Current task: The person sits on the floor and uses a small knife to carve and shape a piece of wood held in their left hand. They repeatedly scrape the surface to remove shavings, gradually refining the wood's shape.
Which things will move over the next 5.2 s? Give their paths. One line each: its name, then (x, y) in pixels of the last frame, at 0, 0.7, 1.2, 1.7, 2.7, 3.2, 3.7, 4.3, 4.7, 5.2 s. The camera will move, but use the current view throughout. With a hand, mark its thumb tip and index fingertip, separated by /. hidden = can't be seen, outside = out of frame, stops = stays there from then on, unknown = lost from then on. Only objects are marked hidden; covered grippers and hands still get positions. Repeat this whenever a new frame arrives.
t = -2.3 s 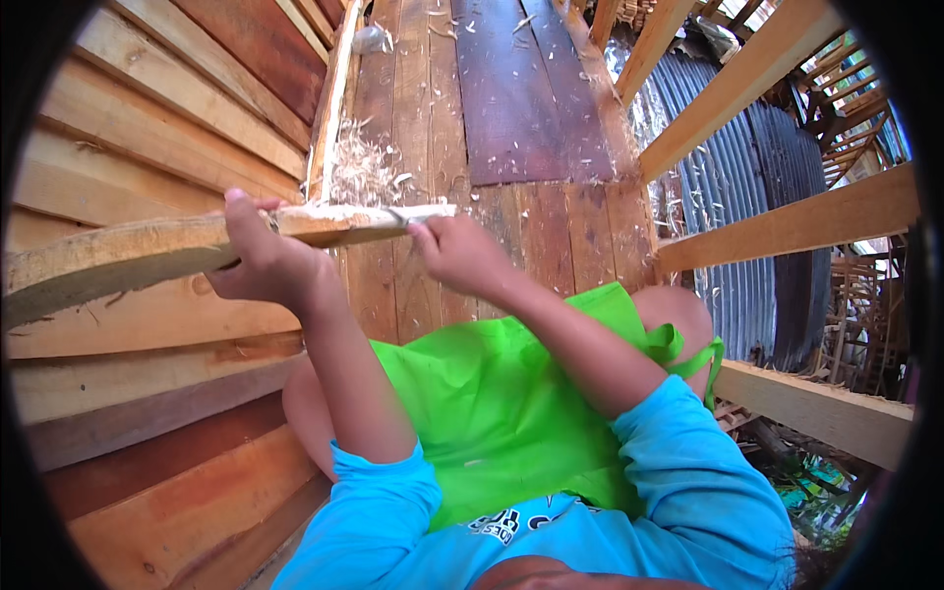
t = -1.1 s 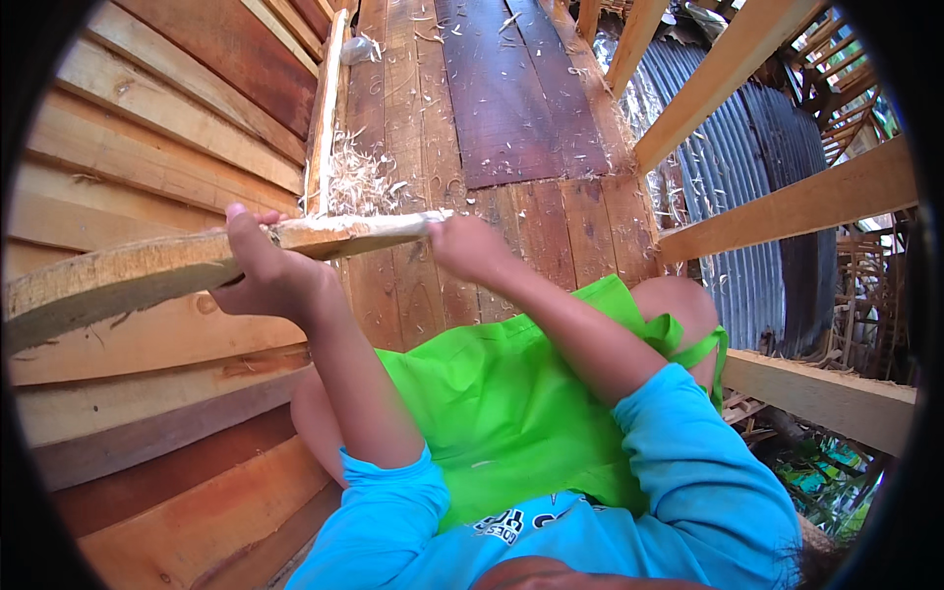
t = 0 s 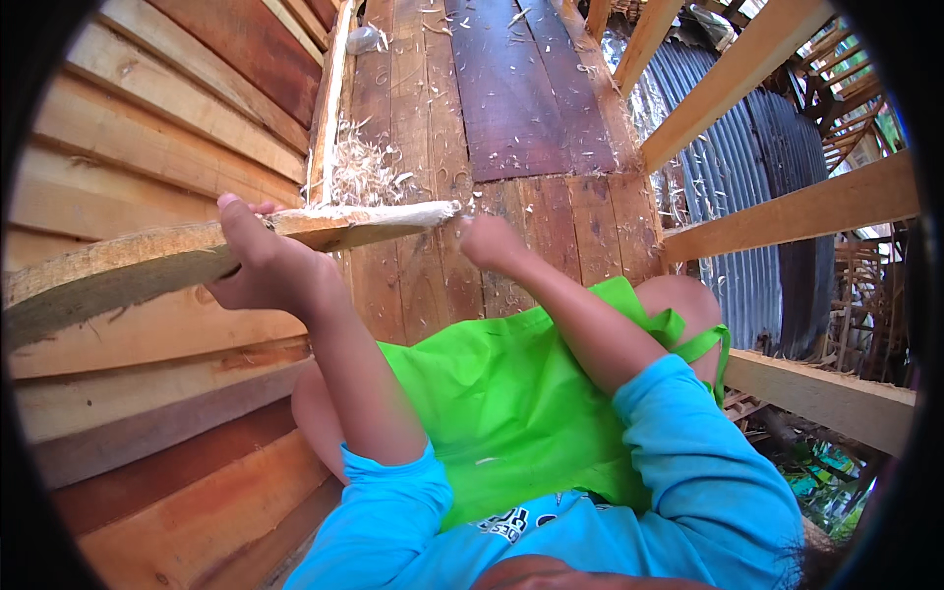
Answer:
long wooden plank with carved tip: (214, 249) (216, 211) (212, 234) (211, 235) (231, 226) (228, 242) (229, 238) (229, 243) (238, 251) (241, 252)
small knife: (463, 218) (446, 206) (441, 205) (440, 205) (462, 205) (454, 210) (456, 207) (441, 210) (452, 217) (453, 212)
left hand: (227, 203)/(214, 212) (216, 191)/(216, 185) (221, 204)/(243, 192) (222, 213)/(247, 189) (244, 225)/(264, 188) (252, 236)/(271, 195) (253, 233)/(273, 192) (244, 242)/(264, 199) (264, 254)/(283, 204) (281, 252)/(297, 204)
right hand: (451, 223)/(462, 236) (437, 214)/(444, 235) (427, 217)/(436, 237) (437, 216)/(448, 234) (449, 212)/(456, 229) (464, 220)/(476, 231) (454, 214)/(468, 228) (450, 219)/(464, 234) (458, 219)/(472, 234) (459, 221)/(472, 234)

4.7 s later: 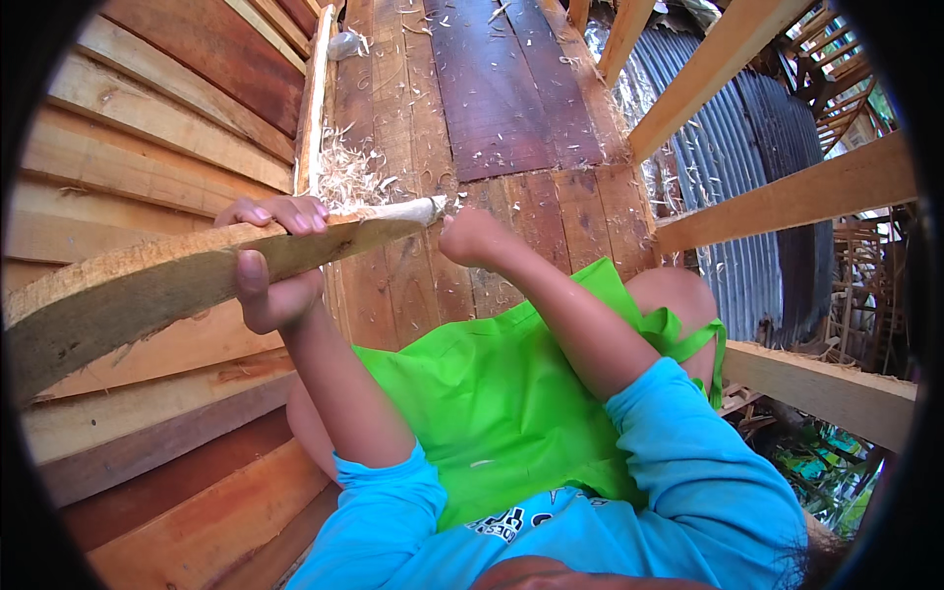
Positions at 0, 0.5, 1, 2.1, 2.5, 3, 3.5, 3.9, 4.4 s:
long wooden plank with carved tip: (218, 265) (221, 267) (209, 261) (211, 256) (207, 246) (191, 274) (182, 212) (171, 154) (163, 156)
small knife: (441, 214) (443, 209) (444, 205) (447, 207) (446, 207) (443, 211) (461, 215) (461, 216) (462, 200)
left hand: (242, 268)/(260, 215) (258, 265)/(273, 215) (249, 256)/(269, 210) (255, 243)/(272, 201) (248, 229)/(257, 191) (215, 258)/(234, 219) (253, 189)/(253, 164) (314, 151)/(289, 155) (312, 150)/(290, 159)
right hand: (447, 216)/(463, 230) (448, 217)/(462, 230) (451, 218)/(461, 224) (453, 226)/(465, 229) (461, 228)/(464, 227) (458, 225)/(465, 231) (468, 230)/(481, 236) (466, 232)/(466, 236) (463, 216)/(480, 224)

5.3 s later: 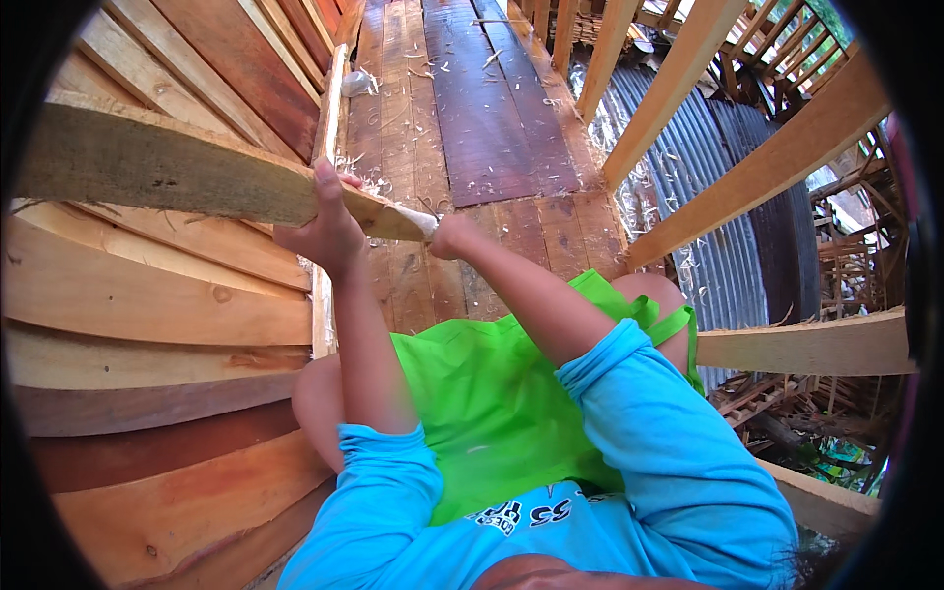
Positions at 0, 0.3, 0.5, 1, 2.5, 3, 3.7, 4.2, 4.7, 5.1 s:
long wooden plank with carved tip: (248, 181) (234, 202) (240, 193) (236, 199) (236, 237) (227, 244) (226, 240) (223, 242) (217, 234) (214, 243)
small knife: (445, 223) (441, 223) (443, 226) (438, 222) (452, 196) (465, 205) (435, 135) (320, 147) (443, 195) (479, 243)
left hand: (318, 158)/(316, 169) (302, 172)/(294, 178) (302, 165)/(294, 170) (298, 165)/(287, 171) (255, 198)/(269, 206) (234, 213)/(257, 215) (243, 216)/(252, 219) (252, 216)/(253, 220) (254, 195)/(246, 199) (238, 201)/(235, 207)
right hand: (438, 244)/(447, 236) (451, 254)/(456, 250) (454, 257)/(458, 254) (453, 246)/(453, 244) (464, 207)/(478, 227) (463, 200)/(483, 218) (431, 145)/(442, 165) (345, 164)/(350, 156) (469, 207)/(469, 203) (505, 227)/(496, 218)

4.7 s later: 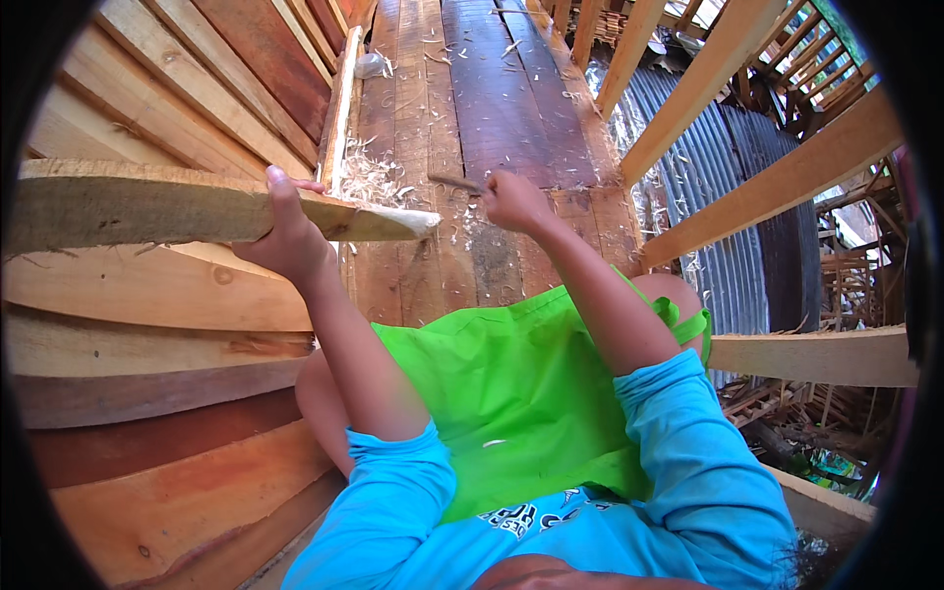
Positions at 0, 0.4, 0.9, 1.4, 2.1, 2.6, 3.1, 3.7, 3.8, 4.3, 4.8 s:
long wooden plank with carved tip: (229, 209) (225, 219) (218, 235) (212, 238) (200, 261) (199, 260) (202, 263) (211, 263) (210, 263) (207, 265) (216, 251)
small knife: (465, 184) (497, 235) (512, 197) (486, 239) (466, 238) (451, 228) (453, 249) (465, 251) (478, 245) (529, 187) (538, 177)
left hand: (272, 168)/(263, 173) (255, 174)/(250, 181) (224, 194)/(245, 204) (234, 194)/(236, 202) (197, 224)/(220, 227) (199, 223)/(216, 228) (193, 229)/(215, 234) (198, 226)/(218, 235) (196, 229)/(215, 238) (192, 236)/(214, 229) (197, 228)/(217, 221)
right hand: (491, 198)/(491, 193) (525, 220)/(515, 211) (509, 210)/(517, 203) (485, 256)/(488, 255) (462, 251)/(463, 250) (457, 240)/(456, 240) (456, 267)/(464, 266) (473, 269)/(480, 262) (479, 261)/(487, 253) (504, 216)/(509, 216) (510, 197)/(514, 194)

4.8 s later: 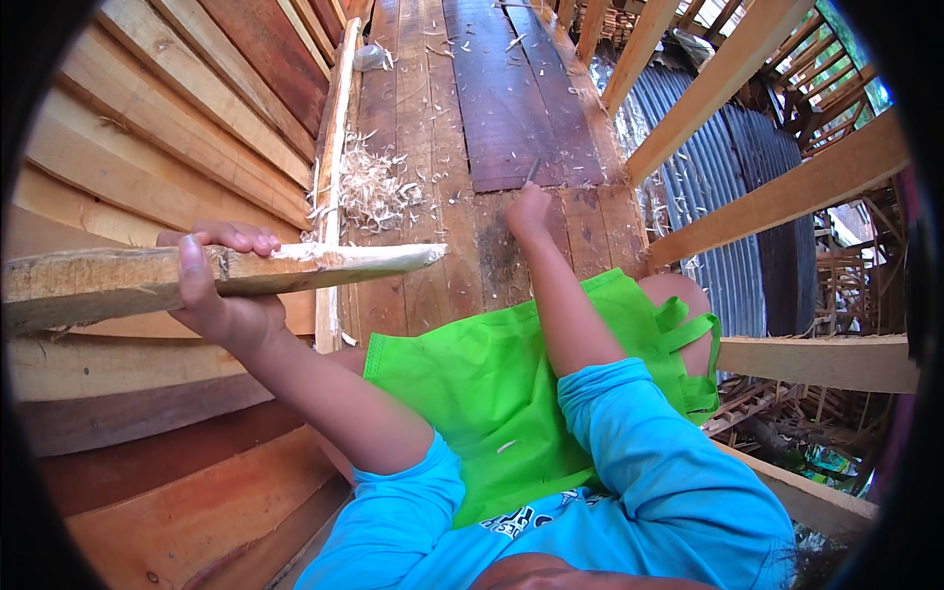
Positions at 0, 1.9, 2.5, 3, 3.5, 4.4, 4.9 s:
long wooden plank with carved tip: (204, 273) (192, 297) (196, 292) (187, 307) (184, 317) (183, 325) (177, 333)
small knife: (531, 176) (437, 244) (434, 252) (430, 221) (396, 228) (407, 205) (411, 202)
left hand: (181, 250)/(203, 240) (167, 278)/(188, 262) (176, 266)/(194, 264) (164, 283)/(178, 273) (167, 287)/(177, 284) (144, 323)/(159, 299) (145, 328)/(156, 302)
right hand: (503, 197)/(507, 193) (446, 263)/(451, 261) (431, 282)/(437, 284) (425, 260)/(428, 247) (396, 263)/(398, 250) (417, 242)/(413, 220) (412, 230)/(415, 226)

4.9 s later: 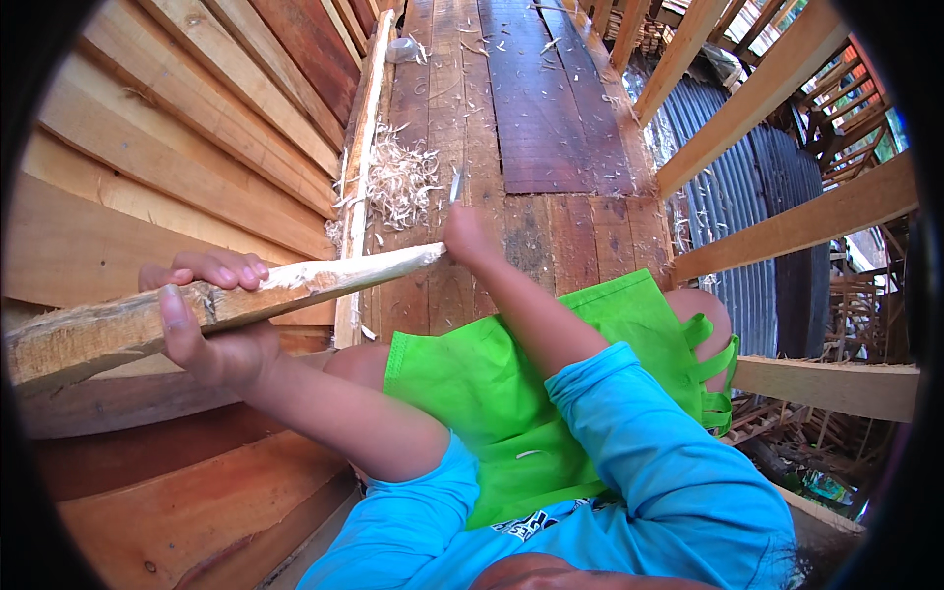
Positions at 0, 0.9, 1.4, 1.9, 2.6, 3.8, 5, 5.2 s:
long wooden plank with carved tip: (204, 305) (203, 300) (212, 292) (209, 287) (211, 282) (212, 282) (283, 121) (307, 91)
small knife: (454, 192) (481, 165) (481, 202) (440, 181) (479, 201) (449, 203) (523, 176) (521, 180)
left hand: (167, 297)/(182, 269) (170, 285)/(188, 267) (183, 276)/(201, 258) (184, 276)/(195, 250) (183, 275)/(199, 247) (180, 276)/(199, 248) (409, 112)/(377, 109) (402, 117)/(365, 87)
right hand: (452, 221)/(456, 217) (515, 169)/(508, 165) (505, 190)/(503, 184) (462, 165)/(457, 163) (491, 171)/(482, 171) (471, 190)/(463, 189) (538, 210)/(538, 203) (533, 211)/(533, 198)

